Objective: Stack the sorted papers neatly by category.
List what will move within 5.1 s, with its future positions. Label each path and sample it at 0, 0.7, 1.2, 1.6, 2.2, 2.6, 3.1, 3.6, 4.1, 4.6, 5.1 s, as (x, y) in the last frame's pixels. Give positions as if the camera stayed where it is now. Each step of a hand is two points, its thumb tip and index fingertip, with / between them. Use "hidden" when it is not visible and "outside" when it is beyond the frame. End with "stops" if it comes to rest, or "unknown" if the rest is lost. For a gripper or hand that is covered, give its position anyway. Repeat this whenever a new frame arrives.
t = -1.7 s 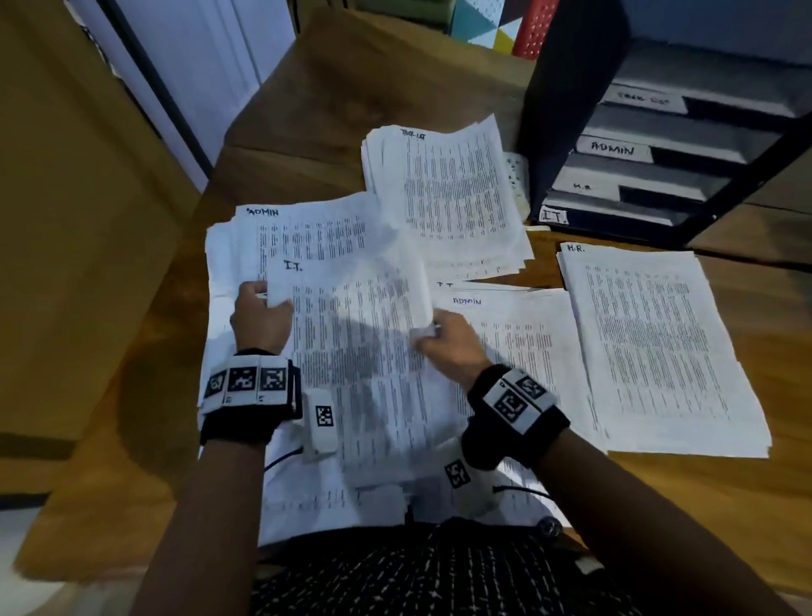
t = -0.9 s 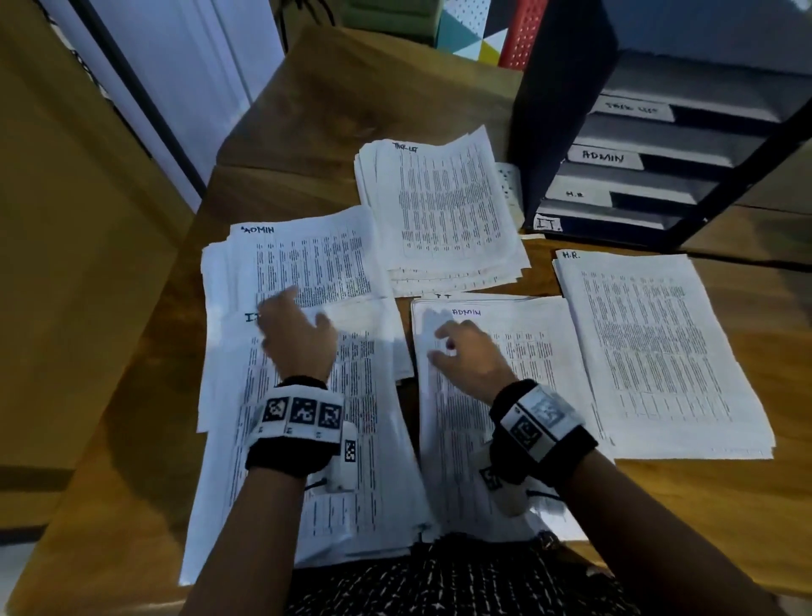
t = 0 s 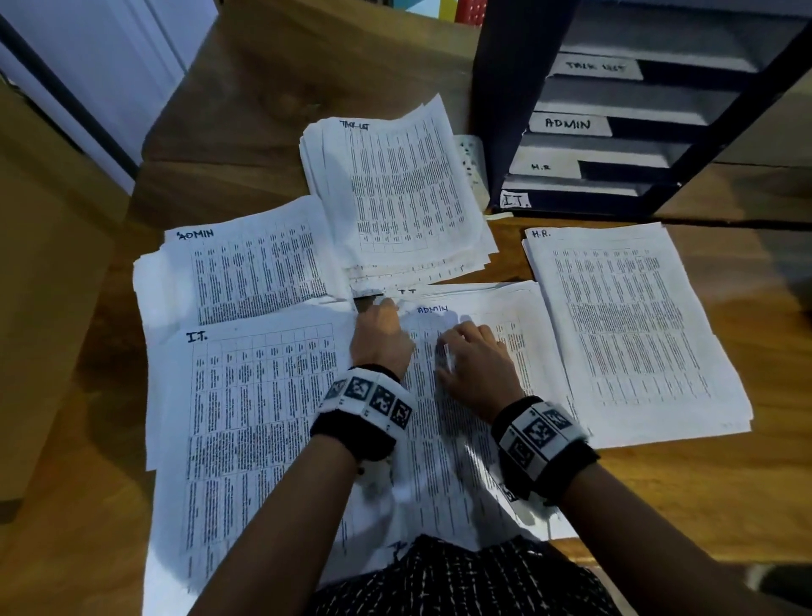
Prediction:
printed sheet marked ADMIN in blue: (464, 413) (469, 426) (474, 404) (437, 301) (320, 157) (254, 268) stops
printed sheet marked I.T. with wide margin: hidden hidden hidden hidden (476, 418) (476, 418) (476, 418) (476, 418) (477, 432) (482, 435) (465, 312)
left hand: (398, 330)/(397, 308) (395, 318)/(400, 299) (441, 294)/(432, 308) (368, 257)/(361, 265) (304, 284)/(288, 327) (281, 264)/(271, 318) (343, 278)/(344, 283) (402, 321)/(388, 280) (442, 330)/(432, 350) (421, 320)/(404, 295) (391, 290)/(400, 301)
right hand: (431, 360)/(438, 330) (447, 371)/(445, 362) (466, 283)/(455, 271) (479, 273)/(514, 245) (415, 198)/(401, 193) (341, 302)/(340, 323) (424, 291)/(415, 289) (443, 362)/(440, 341) (450, 365)/(449, 354) (459, 358)/(450, 333) (491, 237)/(537, 187)

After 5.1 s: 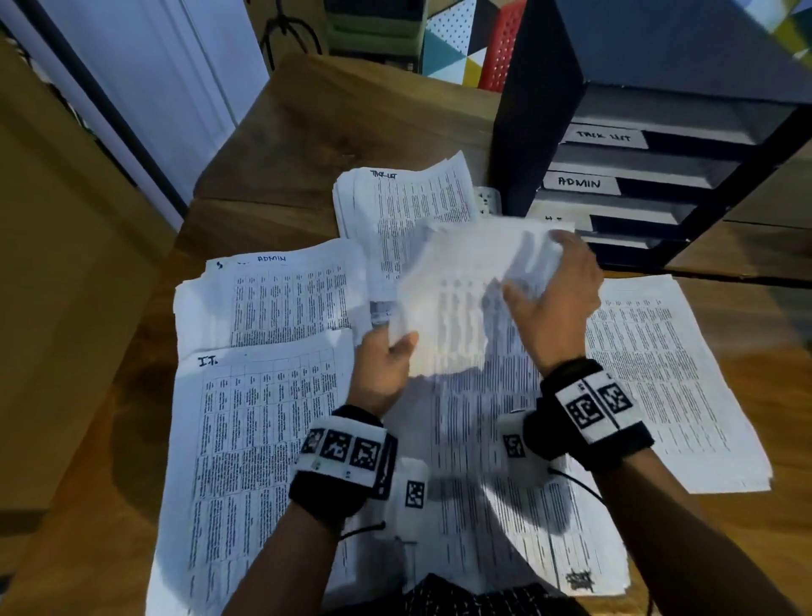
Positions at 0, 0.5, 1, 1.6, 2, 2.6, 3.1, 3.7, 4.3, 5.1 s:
printed sheet marked I.T. with wide margin: (480, 349) (330, 430) (297, 469) (288, 465) stops
bunch of printed sheets marked Admin: (533, 540) (533, 540) (533, 540) (533, 540) (533, 540) (526, 453) (506, 469) (505, 472) (507, 451) (431, 278)
left hand: (410, 325)/(418, 336) (243, 379)/(206, 377) (249, 412)/(180, 421) (433, 363)/(402, 332) (425, 349)/(421, 324) (441, 333)/(439, 369) (408, 338)/(422, 352) (422, 349)/(420, 370) (487, 362)/(467, 338) (382, 277)/(370, 272)
right hand: (505, 281)/(549, 238) (402, 409)/(399, 403) (357, 445)/(359, 429) (471, 388)/(473, 370) (463, 383)/(465, 370) (469, 355)/(463, 330) (491, 393)/(477, 397) (473, 388)/(468, 396) (483, 338)/(472, 339) (504, 326)/(502, 322)

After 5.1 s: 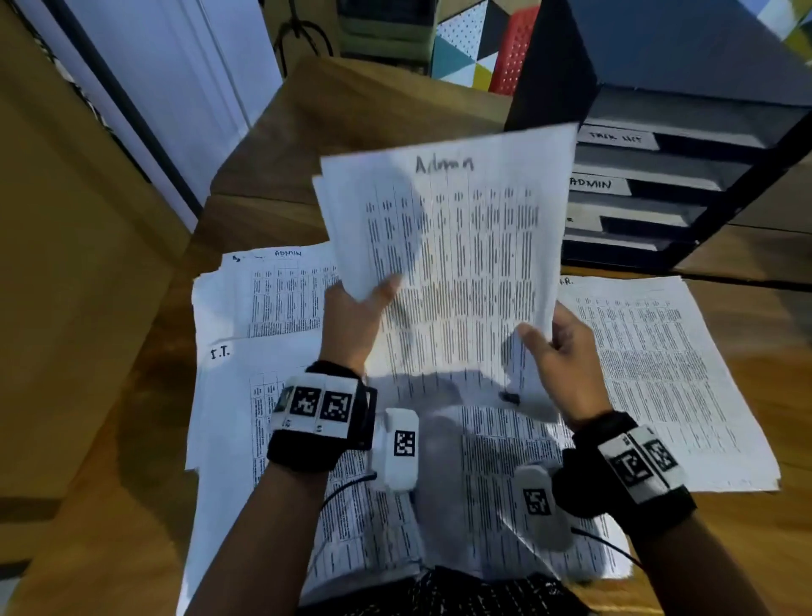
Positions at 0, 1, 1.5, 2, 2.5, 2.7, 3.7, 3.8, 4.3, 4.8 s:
printed sheet marked I.T. with wide margin: (292, 470) (300, 479) (308, 464) (297, 464) stops
bunch of printed sheets marked Admin: (450, 267) (365, 249) (304, 287) (300, 299) stops
bunch of printed sheets marked H.R.: (501, 489) (501, 489) (501, 489) (501, 489) (501, 489) (501, 489) (506, 466) (506, 465) (502, 471) (521, 434)
left hand: (397, 270)/(386, 265) (295, 354)/(302, 356) (303, 339)/(304, 326) (330, 343)/(330, 323) (445, 357)/(422, 322) (442, 347)/(433, 320) (441, 347)/(430, 329) (437, 345)/(434, 328) (465, 348)/(465, 377) (485, 369)/(471, 354)
right hand: (516, 320)/(514, 315) (409, 290)/(406, 280) (361, 334)/(361, 331) (421, 328)/(419, 323) (484, 377)/(481, 377) (478, 379)/(479, 383) (474, 423)/(474, 393) (471, 404)/(470, 376) (510, 418)/(499, 398) (551, 342)/(580, 299)

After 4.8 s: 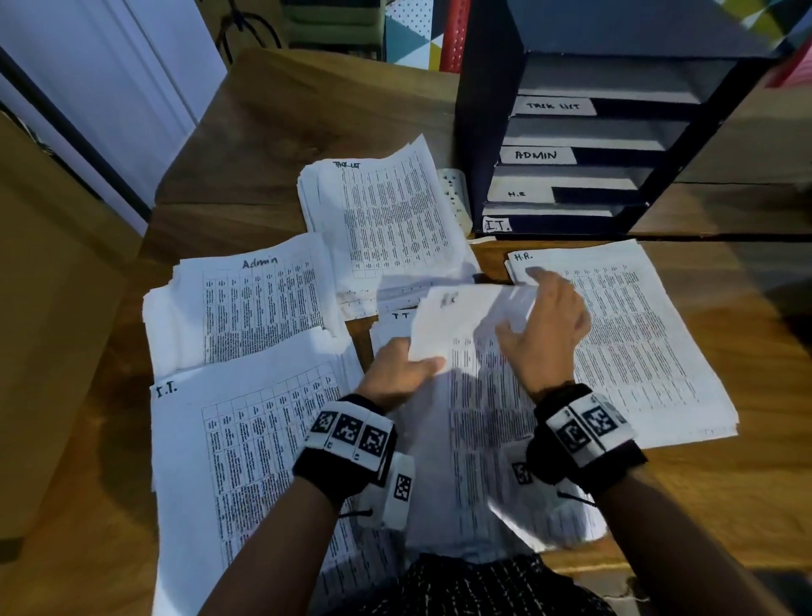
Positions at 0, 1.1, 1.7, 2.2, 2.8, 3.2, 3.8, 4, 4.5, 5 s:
bunch of printed sheets marked H.R.: (482, 413) (597, 347) (624, 345) stops
bunch of printed sheets marked TASK LIST: (467, 436) (467, 436) (467, 436) (467, 436) (480, 434) (482, 434) (479, 436) (477, 438) (476, 442) (478, 456)
left hand: (445, 352)/(433, 340) (546, 334)/(529, 316) (413, 347)/(378, 316) (398, 347)/(394, 330) (398, 317)/(405, 338) (401, 317)/(416, 337) (403, 312)/(410, 338) (392, 324)/(399, 346) (396, 313)/(417, 338) (392, 338)/(388, 340)
right hand: (508, 319)/(531, 273) (651, 352)/(684, 328) (460, 379)/(461, 368) (450, 385)/(442, 369) (444, 349)/(430, 320) (434, 356)/(429, 310) (438, 358)/(429, 358) (439, 357)/(430, 360) (444, 364)/(433, 354) (464, 415)/(459, 421)

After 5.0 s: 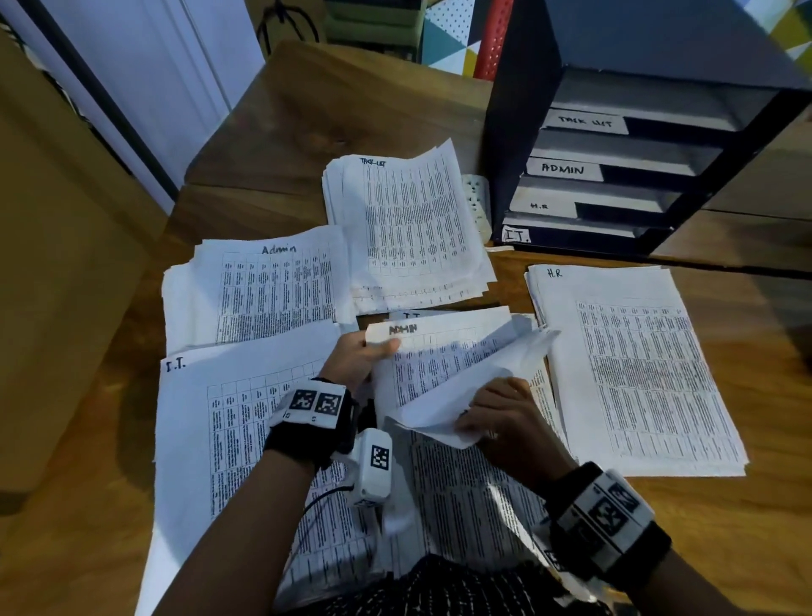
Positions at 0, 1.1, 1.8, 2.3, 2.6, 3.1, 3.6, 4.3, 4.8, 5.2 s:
bunch of printed sheets marked TASK LIST: (476, 464) (416, 246) (404, 206) (410, 218) stops
printed sheet marked ADMIN in black: (438, 349) (474, 444) (474, 444) (474, 444) (457, 450) (465, 470) (482, 452) (411, 287) (320, 232) (268, 282)
left hand: (402, 337)/(397, 339) (362, 235)/(357, 236) (369, 258)/(352, 244) (382, 328)/(385, 317) (413, 339)/(411, 347) (415, 333)/(399, 319) (429, 307)/(433, 330) (293, 270)/(309, 293) (289, 297)/(277, 342) (304, 295)/(288, 334)
right hand: (466, 421)/(460, 426) (486, 303)/(476, 288) (454, 248)/(471, 220) (447, 322)/(444, 301) (445, 375)/(448, 321) (457, 433)/(454, 419) (477, 354)/(458, 337) (475, 284)/(465, 273) (388, 255)/(370, 256) (344, 320)/(337, 320)

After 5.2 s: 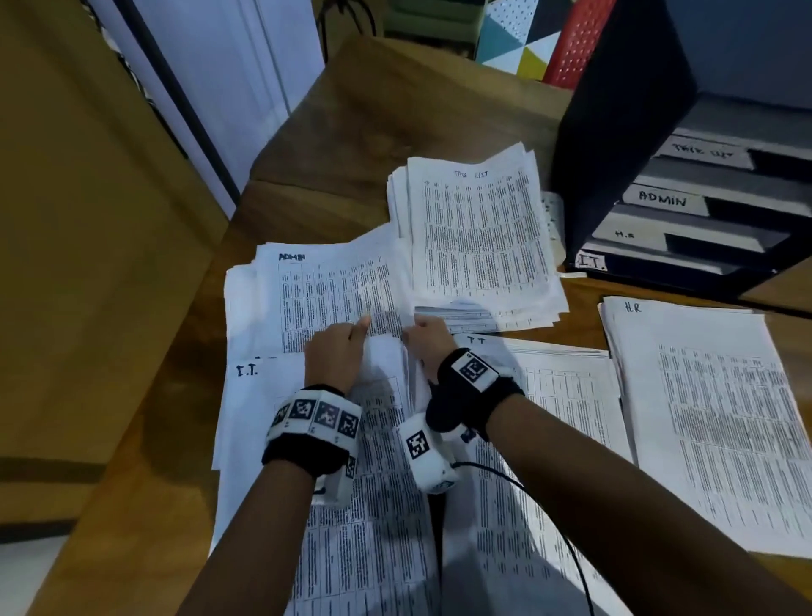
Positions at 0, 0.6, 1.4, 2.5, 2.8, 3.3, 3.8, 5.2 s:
printed sheet marked TASK LIST: (527, 483) (527, 483) (548, 497) (557, 410) (505, 266) (480, 215) (472, 223) (477, 237)
printed sheet marked H.R.: hidden hidden hidden (530, 481) (530, 481) (530, 481) (530, 481) (521, 501)
left hand: (371, 312)/(354, 352) (467, 371)/(457, 336) (477, 365)/(481, 352) (493, 359)/(487, 369) (427, 271)/(433, 275) (420, 266)/(410, 241) (435, 288)/(413, 243) (464, 372)/(467, 353)
right hand: (406, 338)/(401, 339) (537, 387)/(526, 385) (511, 398)/(509, 382) (545, 296)/(541, 281) (551, 294)/(577, 275) (542, 254)/(544, 239) (535, 294)/(540, 268) (517, 414)/(513, 421)

